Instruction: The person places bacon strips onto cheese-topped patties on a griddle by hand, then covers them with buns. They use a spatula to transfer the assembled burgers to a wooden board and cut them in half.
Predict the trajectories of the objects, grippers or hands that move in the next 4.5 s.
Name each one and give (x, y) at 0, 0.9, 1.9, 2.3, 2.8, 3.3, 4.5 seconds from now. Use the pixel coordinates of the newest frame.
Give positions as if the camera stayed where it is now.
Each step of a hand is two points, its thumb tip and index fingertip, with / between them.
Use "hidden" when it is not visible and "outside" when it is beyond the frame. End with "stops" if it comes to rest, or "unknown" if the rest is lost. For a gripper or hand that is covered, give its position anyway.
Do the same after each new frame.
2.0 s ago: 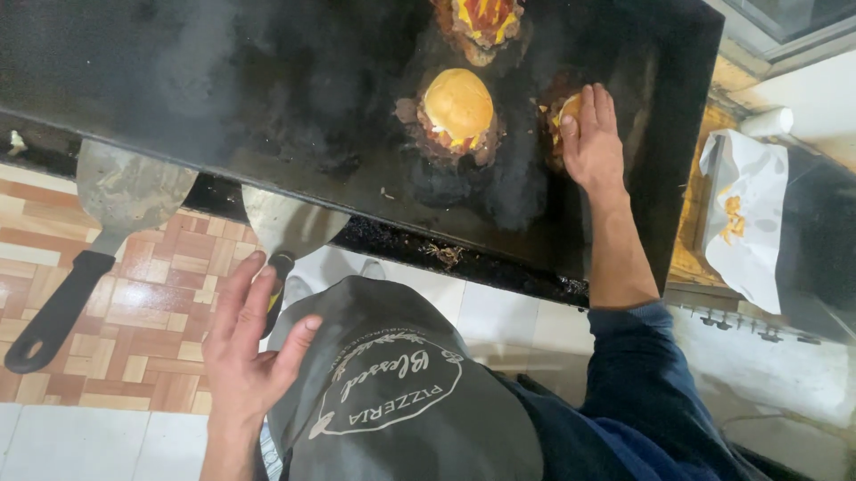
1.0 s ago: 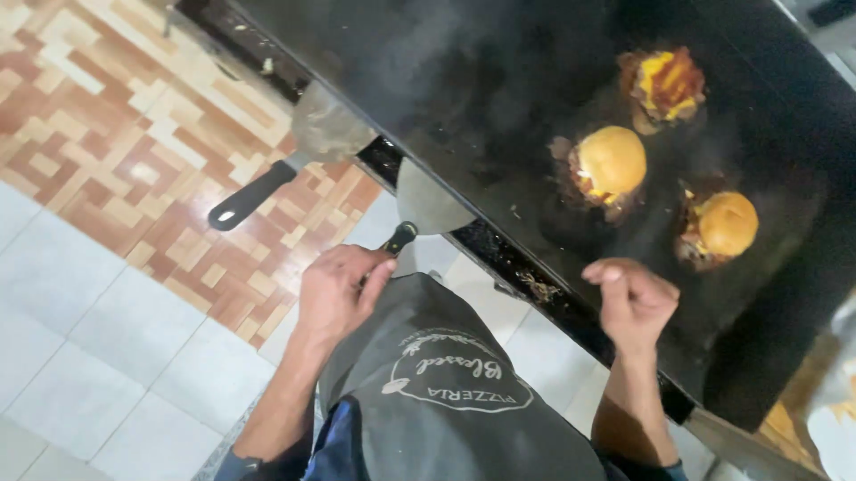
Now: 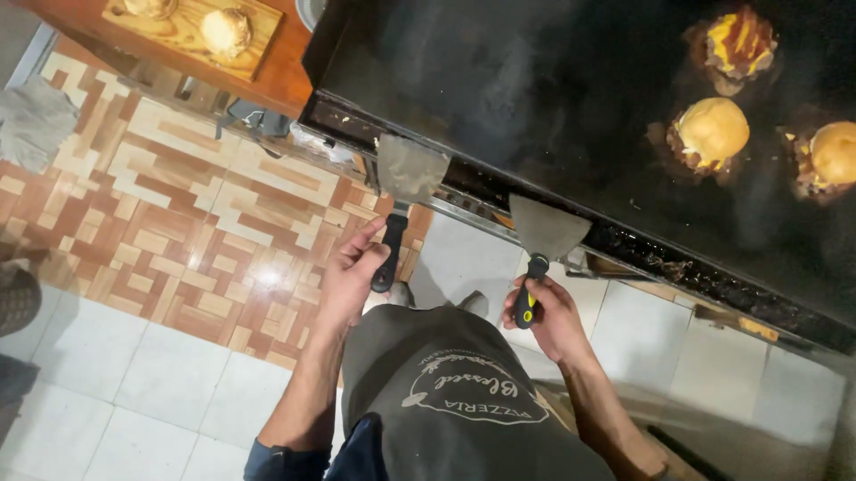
metal scraper spatula with black and yellow handle: (542, 251) (568, 283) (630, 310) (613, 348) (676, 297) (649, 230) (677, 122)
metal turner with black handle: (403, 200) (380, 191) (415, 167) (415, 167) (415, 167) (415, 167) hidden
burger with top bun and cheese: (710, 134) (710, 134) (710, 134) (710, 134) (710, 134) (662, 146) (688, 90)
left hand: (384, 248)/(388, 222) (349, 230)/(361, 208) (398, 233)/(401, 223) (444, 260)/(441, 244) (583, 184)/(591, 155) (632, 152)/(665, 126) unknown
right hand: (534, 283)/(518, 285) (571, 309)/(554, 299) (620, 333)/(598, 316) (623, 368)/(590, 352) (676, 334)/(689, 322) (643, 261)/(663, 253) (682, 145)/(702, 134)

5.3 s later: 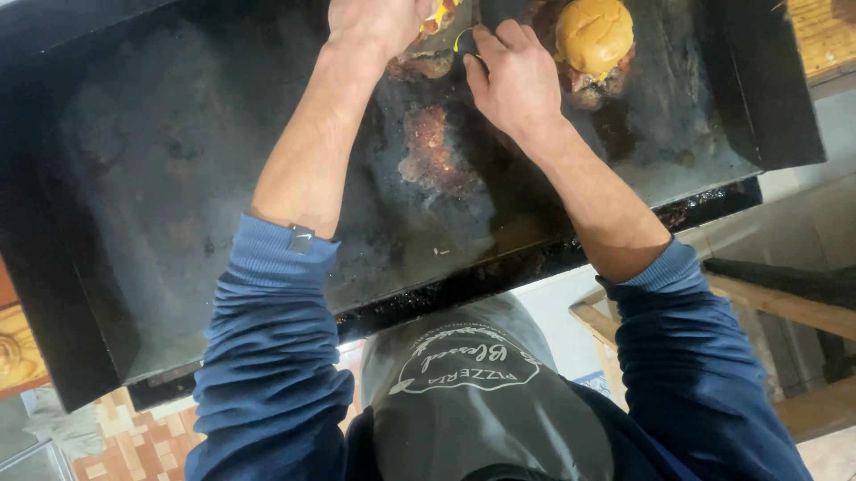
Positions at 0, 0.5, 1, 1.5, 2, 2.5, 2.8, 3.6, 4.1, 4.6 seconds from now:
metal scraper spatula with black and yellow handle: (451, 35) (453, 36) (503, 85) (485, 91) (477, 95) (473, 95) (476, 91) (434, 62) (460, 74) (417, 111)
burger with top bun and cheese: (428, 11) outside outside (416, 8) (417, 9) (421, 12) (422, 10) (415, 11) (435, 25) (354, 75)
patty topped with cheese and bacon: (425, 59) (425, 59) (425, 59) (425, 59) (425, 59) (425, 59) (425, 59) (417, 52) (421, 94) (319, 171)
right hand: (470, 60)/(476, 30) (468, 60)/(476, 31) (522, 114)/(532, 86) (506, 118)/(515, 97) (496, 122)/(505, 101) (494, 123)/(503, 102) (493, 123)/(501, 98) (450, 86)/(456, 57) (478, 106)/(481, 74) (441, 128)/(438, 104)

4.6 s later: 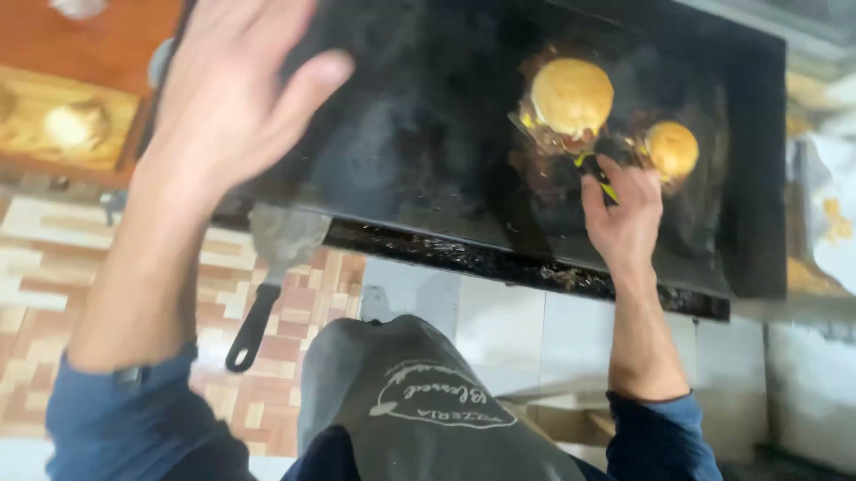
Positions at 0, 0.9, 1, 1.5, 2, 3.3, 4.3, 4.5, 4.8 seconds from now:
metal scraper spatula with black and yellow handle: (578, 151) (180, 73) (95, 54) outside (19, 81) (84, 107) (94, 114) (101, 119) (104, 120)
burger with top bun and cheese: (570, 99) (118, 1) outside outside outside (65, 82) (56, 77) stops
patty topped with cheese and bacon: (558, 131) (40, 79) outside outside outside hidden hidden hidden hidden
right hand: (587, 172)/(597, 154) (227, 120)/(214, 93) (142, 92)/(127, 65) outside (39, 105)/(26, 80) (88, 136)/(83, 113) (85, 136)/(92, 130) (94, 140)/(101, 136) (100, 143)/(106, 145)

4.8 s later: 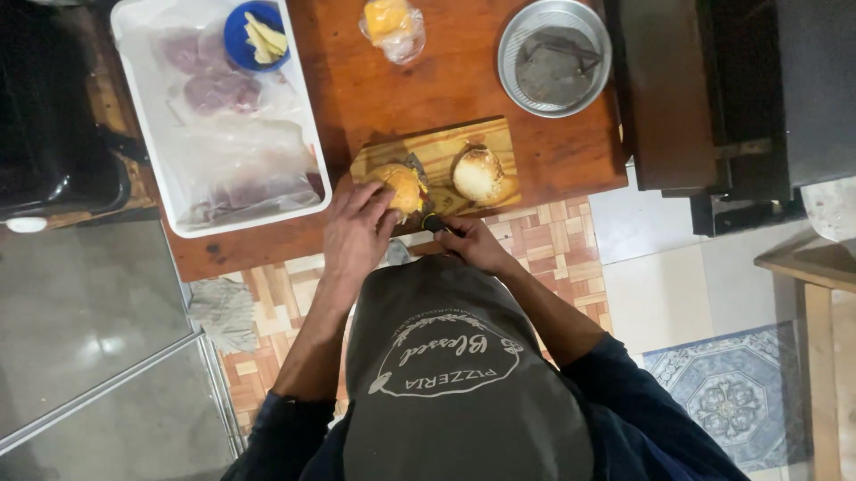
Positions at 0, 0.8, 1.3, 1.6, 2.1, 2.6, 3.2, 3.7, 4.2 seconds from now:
metal scraper spatula with black and yellow handle: (424, 214) (426, 212) (428, 199) (407, 186) (378, 208) (414, 206) (486, 199) (479, 192) (475, 189)
burger with top bun and cheese: (396, 190) (395, 192) (396, 179) (371, 167) (343, 167) (376, 180) (466, 173) (464, 165) (459, 165)
patty topped with cheese and bacon: hidden hidden (422, 174) (384, 157) (342, 158) (390, 171) hidden hidden hidden
left hand: (397, 213)/(390, 190) (382, 196)/(371, 174) (363, 155)/(343, 138) (312, 155)/(348, 125) (292, 175)/(338, 130) (327, 162)/(351, 125) (479, 199)/(461, 146) stops
right hand: (438, 237)/(433, 237) (438, 235)/(431, 229) (437, 226)/(432, 212) (424, 228)/(423, 192) (408, 271)/(397, 224) (428, 256)/(433, 214) (496, 226)/(486, 212) (489, 215)/(477, 203) (478, 213)/(472, 210)

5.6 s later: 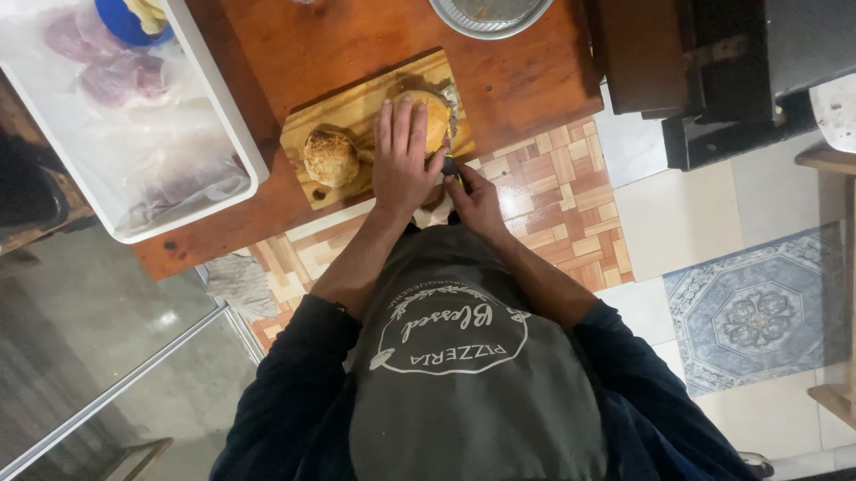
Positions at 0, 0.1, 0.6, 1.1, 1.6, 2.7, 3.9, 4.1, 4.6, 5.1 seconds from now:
metal scraper spatula with black and yellow handle: (448, 151) (447, 152) (480, 184) (526, 177) (529, 175) (538, 224) outside outside outside outside
burger with top bun and cheese: (421, 122) (420, 123) (423, 120) (434, 119) (431, 118) (430, 71) stops
left hand: (446, 144)/(419, 105) (446, 144)/(420, 105) (447, 150)/(424, 106) (456, 122)/(439, 79) (457, 128)/(440, 84) (373, 237)/(377, 256) (737, 249)/(741, 235) (822, 222)/(822, 210) outside outside
right hand: (447, 180)/(446, 167) (448, 181)/(446, 167) (497, 216)/(493, 205) (540, 210)/(537, 197) (542, 209)/(540, 196) (555, 257)/(547, 247) outside outside outside outside

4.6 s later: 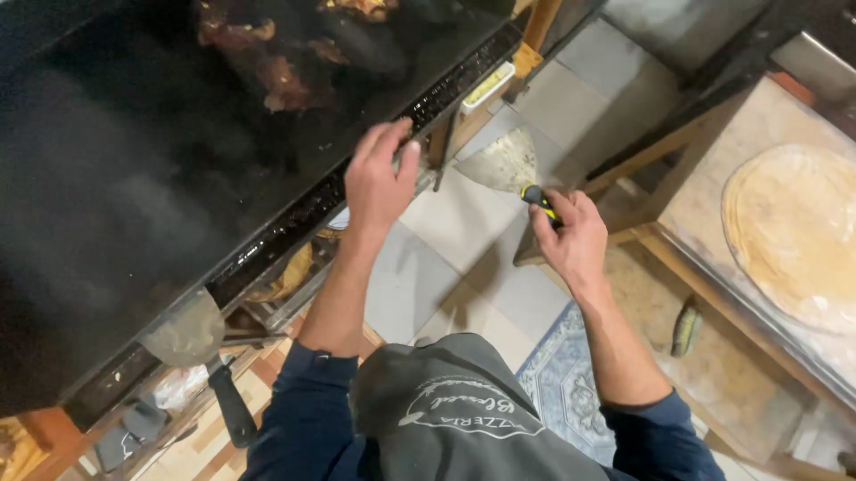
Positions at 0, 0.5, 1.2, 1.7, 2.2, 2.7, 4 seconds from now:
metal scraper spatula with black and yellow handle: (516, 179) (475, 50) (419, 25) (398, 26) (348, 86) (267, 390) (124, 437)
burger with top bun and cheese: (361, 5) outside outside outside (306, 81) (193, 451) (60, 455)
left hand: (412, 144)/(405, 120) (403, 17)/outside (398, 16)/(380, 2) (349, 27)/(322, 6) (356, 370)/(325, 383) outside outside
right hand: (536, 207)/(544, 193) (493, 65)/(498, 54) (433, 42)/(435, 29) (422, 36)/(415, 19) (380, 86)/(370, 73) (306, 374)/(283, 363) (144, 451)/(137, 432)

